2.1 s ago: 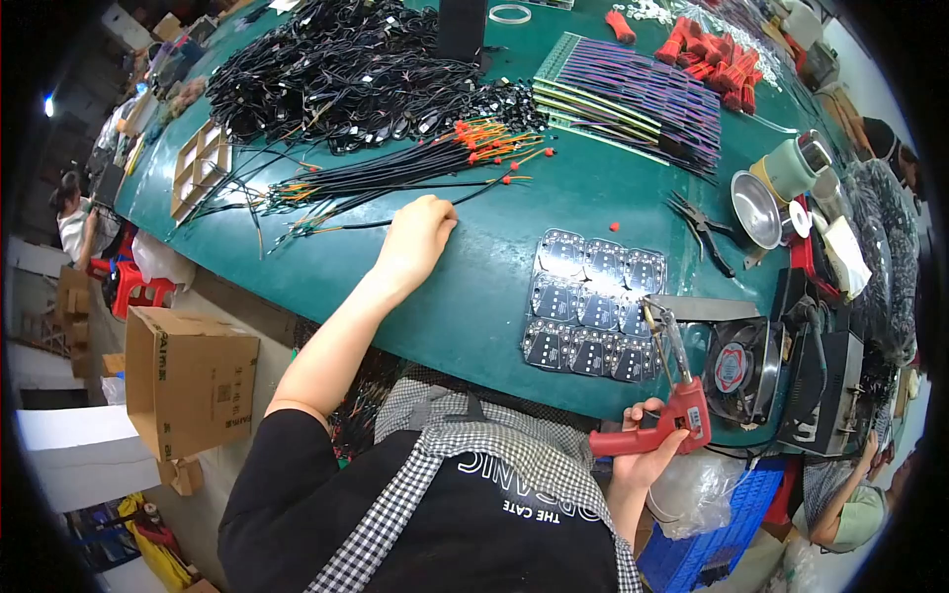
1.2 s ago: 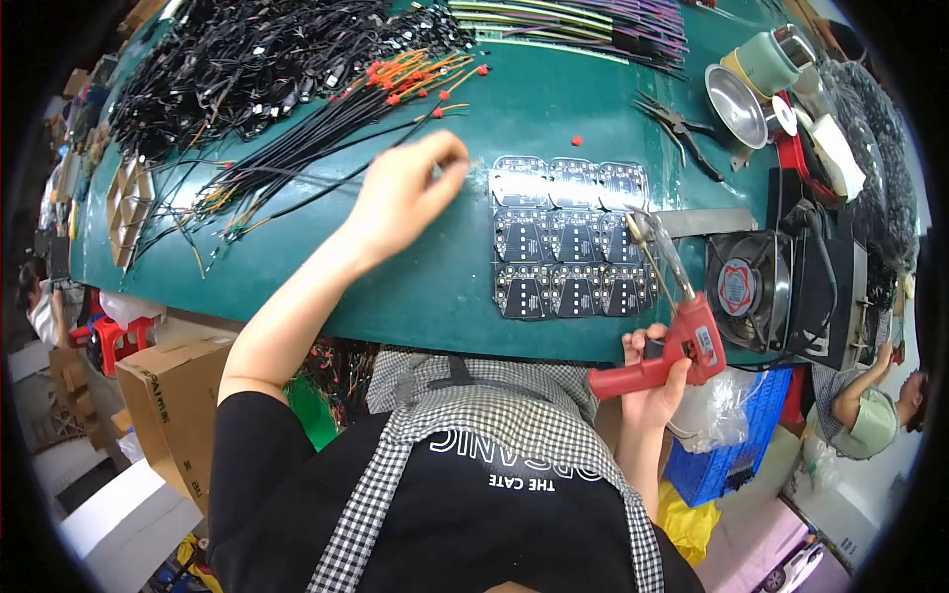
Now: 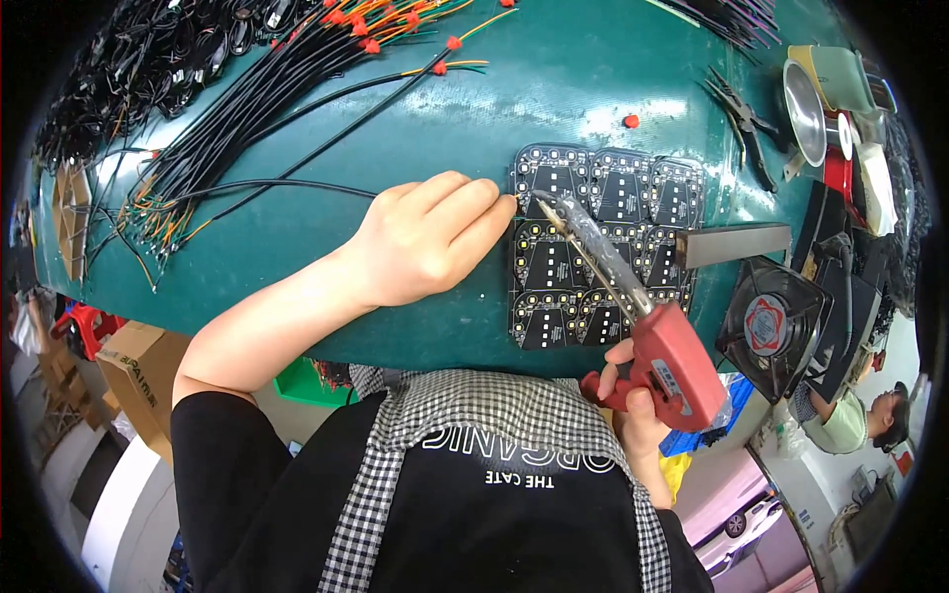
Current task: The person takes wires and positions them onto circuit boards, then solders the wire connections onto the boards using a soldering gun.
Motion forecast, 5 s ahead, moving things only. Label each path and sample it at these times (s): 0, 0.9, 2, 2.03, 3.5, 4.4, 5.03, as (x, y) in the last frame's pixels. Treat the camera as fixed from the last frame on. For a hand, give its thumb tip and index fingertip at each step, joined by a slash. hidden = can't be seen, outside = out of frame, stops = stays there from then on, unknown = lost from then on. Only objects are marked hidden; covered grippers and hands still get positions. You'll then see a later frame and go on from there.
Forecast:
red soldering gun: (667, 348) (652, 356) (665, 355) (665, 355) (682, 360) (698, 352) (687, 348)
black wire with red plug: (329, 187) (333, 188) (332, 192) (332, 192) (324, 210) (340, 219) (340, 219)
black wire with red plug: (334, 141) (334, 141) (334, 141) (334, 141) (334, 141) (380, 226) (393, 223)
left hand: (468, 224)/(501, 200) (469, 234)/(501, 199) (468, 231)/(505, 198) (469, 232)/(505, 199) (475, 236)/(508, 210) (537, 231)/(572, 206) (543, 223)/(566, 201)
right hand: (630, 403)/(630, 333) (596, 398)/(633, 319) (630, 400)/(631, 334) (630, 400)/(632, 334) (646, 407)/(648, 336) (665, 393)/(668, 335) (657, 387)/(651, 345)

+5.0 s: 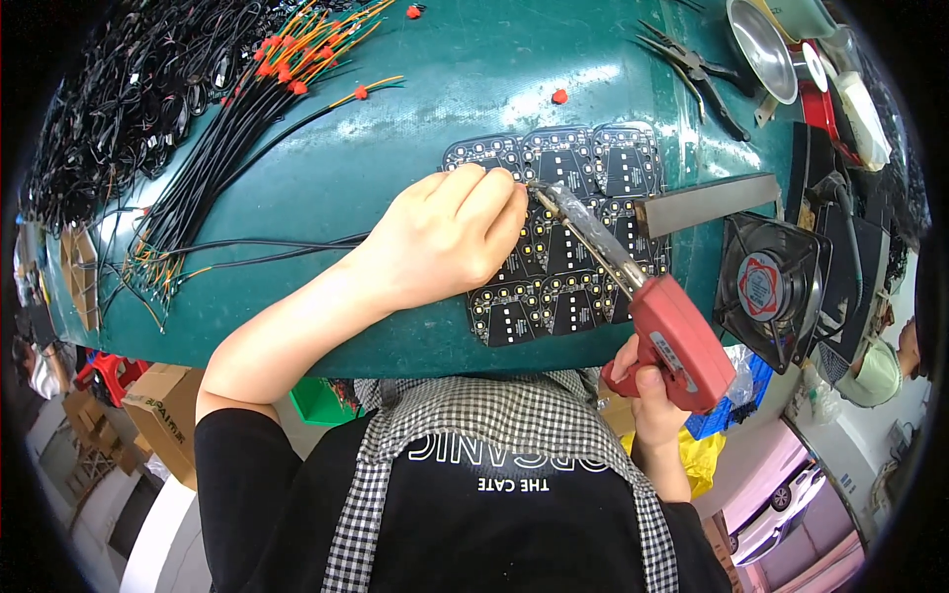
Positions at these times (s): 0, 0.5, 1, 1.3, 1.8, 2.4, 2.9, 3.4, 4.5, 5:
red soldering gun: (672, 323) (676, 329) (669, 325) (685, 331) (676, 327) (681, 331) (710, 328) (717, 330) (706, 331) (713, 322)
black wire with red plug: (258, 157) (258, 157) (258, 157) (258, 157) (258, 157) (258, 157) (246, 167) (367, 205) (370, 208) (372, 200)
right hand: (640, 370)/(635, 326) (643, 377)/(645, 311) (640, 369)/(640, 309) (644, 381)/(654, 318) (634, 378)/(645, 326) (642, 381)/(654, 311) (685, 373)/(686, 308) (689, 373)/(687, 314) (678, 375)/(681, 313) (686, 366)/(684, 306)

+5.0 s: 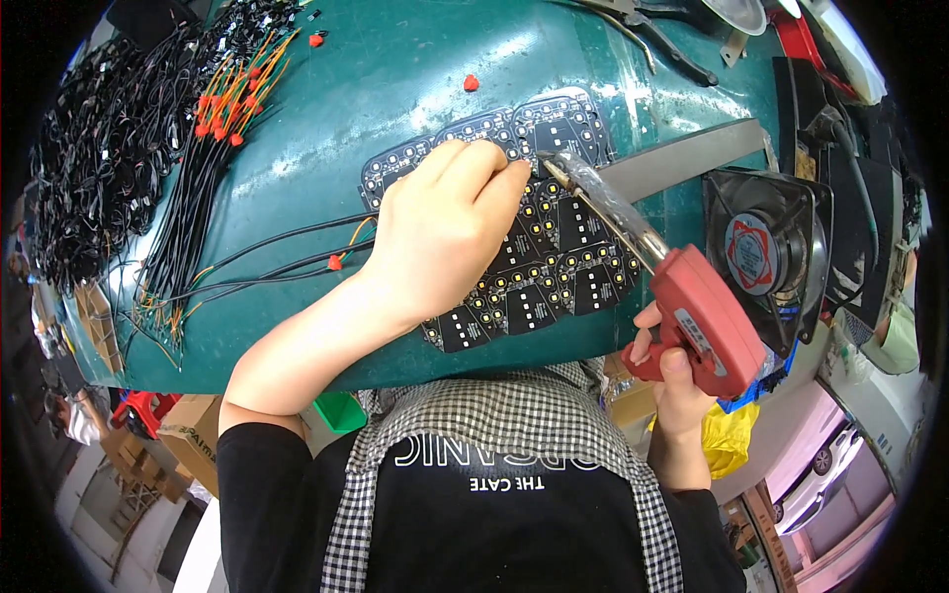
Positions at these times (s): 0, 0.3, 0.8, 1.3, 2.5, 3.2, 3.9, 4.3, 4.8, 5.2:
red soldering gun: (695, 299) (694, 298) (691, 302) (694, 302) (678, 433) (655, 388) (604, 377) (605, 379) (619, 384) (610, 375)
black wire with red plug: (319, 225) (321, 225) (321, 226) (320, 223) (331, 200) stops
black wire with red plug: hidden hidden hidden hidden (177, 228) (235, 289) (288, 294) stops
left hand: (499, 192)/(519, 167) (502, 197)/(511, 173) (501, 198)/(512, 172) (504, 201)/(514, 173) (243, 91)/(241, 92) (388, 249)/(403, 236) (412, 283)/(407, 274) (411, 280)/(405, 275) (409, 292)/(399, 282) (405, 274)/(404, 266)
right hand: (662, 354)/(664, 283) (653, 355)/(657, 293) (650, 360)/(661, 292) (659, 359)/(661, 293) (626, 473)/(662, 404) (614, 443)/(633, 354) (559, 429)/(584, 338) (555, 419)/(584, 346) (569, 434)/(595, 338) (559, 423)/(589, 335)

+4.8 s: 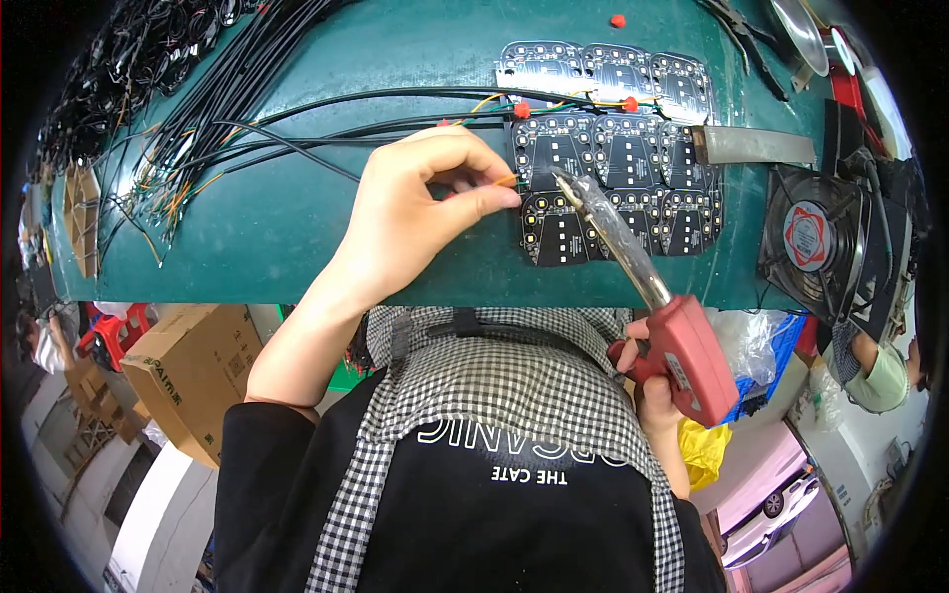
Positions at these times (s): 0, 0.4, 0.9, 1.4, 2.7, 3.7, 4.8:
red soldering gun: (685, 341) (676, 332) (670, 332) (694, 338) (703, 338) (704, 335) (689, 327)
left hand: (506, 194)/(498, 181) (499, 178)/(501, 169) (506, 177)/(502, 171) (503, 162)/(498, 152) (566, 181)/(567, 170) (565, 180)/(562, 172) (570, 171)/(563, 165)
right hand: (638, 386)/(657, 297) (626, 375)/(652, 294) (614, 372)/(644, 302) (652, 385)/(654, 308) (672, 387)/(675, 309) (665, 379)/(676, 303) (644, 362)/(668, 295)

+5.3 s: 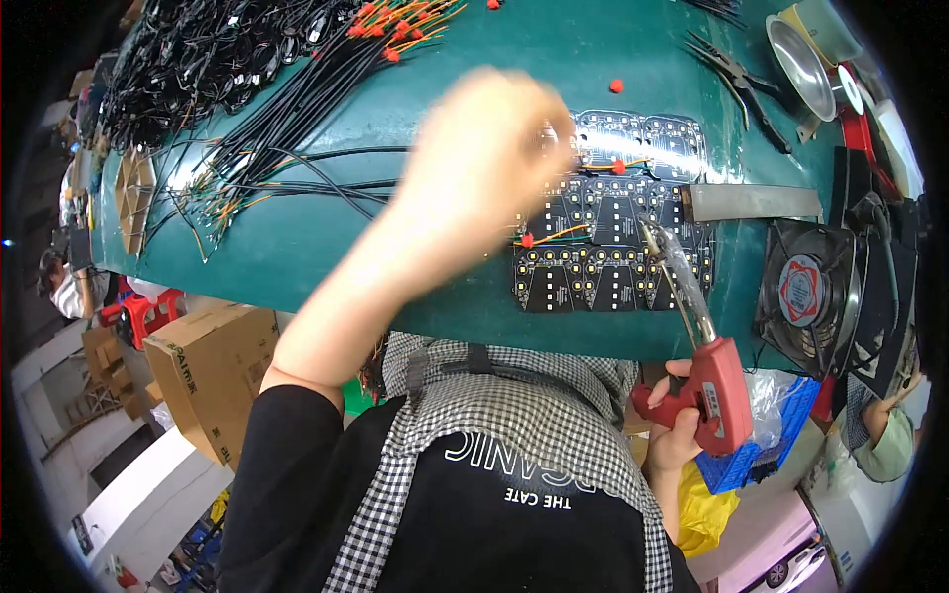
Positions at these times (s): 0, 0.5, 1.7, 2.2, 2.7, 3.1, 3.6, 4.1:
black wire with red plug: hidden (291, 115) (498, 204) (500, 208) (495, 206) (494, 206) (488, 206) (472, 214)
black wire with red plug: hidden hidden (442, 131) (442, 131) (442, 131) (442, 131) (442, 131) (361, 139)
left hand: (539, 136)/(536, 117) (437, 36)/(435, 28) (630, 229)/(620, 220) (628, 220)/(630, 206) (622, 217)/(626, 206) (623, 222)/(615, 216) (621, 222)/(613, 214) (545, 50)/(535, 38)
right hand: (689, 415)/(701, 351) (696, 414)/(708, 350) (674, 417)/(686, 363) (697, 422)/(707, 357) (693, 416)/(699, 352) (689, 414)/(693, 352) (691, 421)/(703, 353) (703, 424)/(715, 362)

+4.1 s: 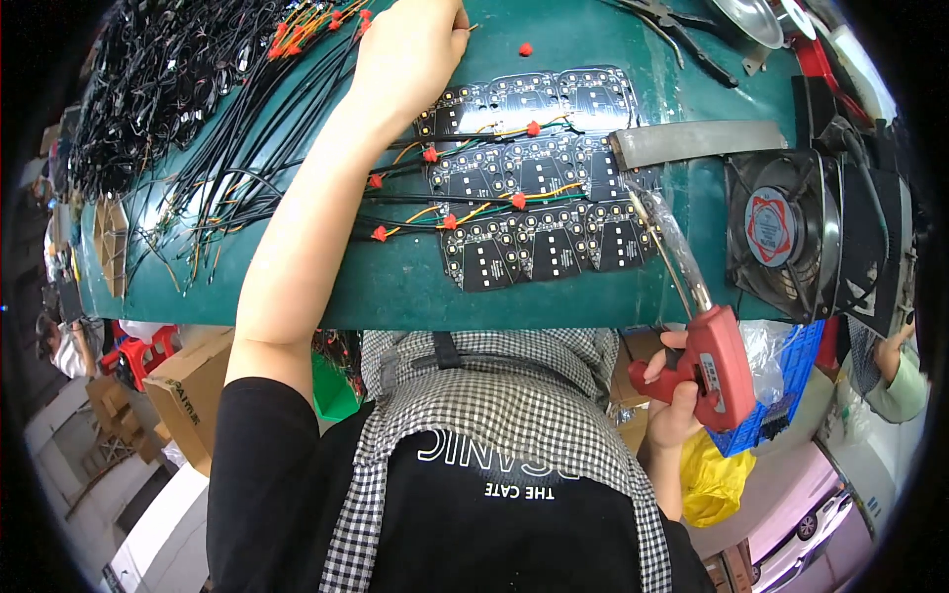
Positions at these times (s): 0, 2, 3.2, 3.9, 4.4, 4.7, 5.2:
red soldering gun: (716, 351) (691, 381) (640, 384) (644, 390) (641, 389) stops
black wire with red plug: (297, 148) hidden (359, 229) stops
left hand: (465, 31)/(453, 21) (144, 169)/(143, 109) (449, 292)/(465, 270) stops
right hand: (686, 389)/(694, 322) (654, 430)/(670, 345) (596, 428)/(619, 349) (598, 430)/(627, 355) (595, 430)/(621, 359) (587, 425)/(614, 363) (595, 425)/(618, 349)

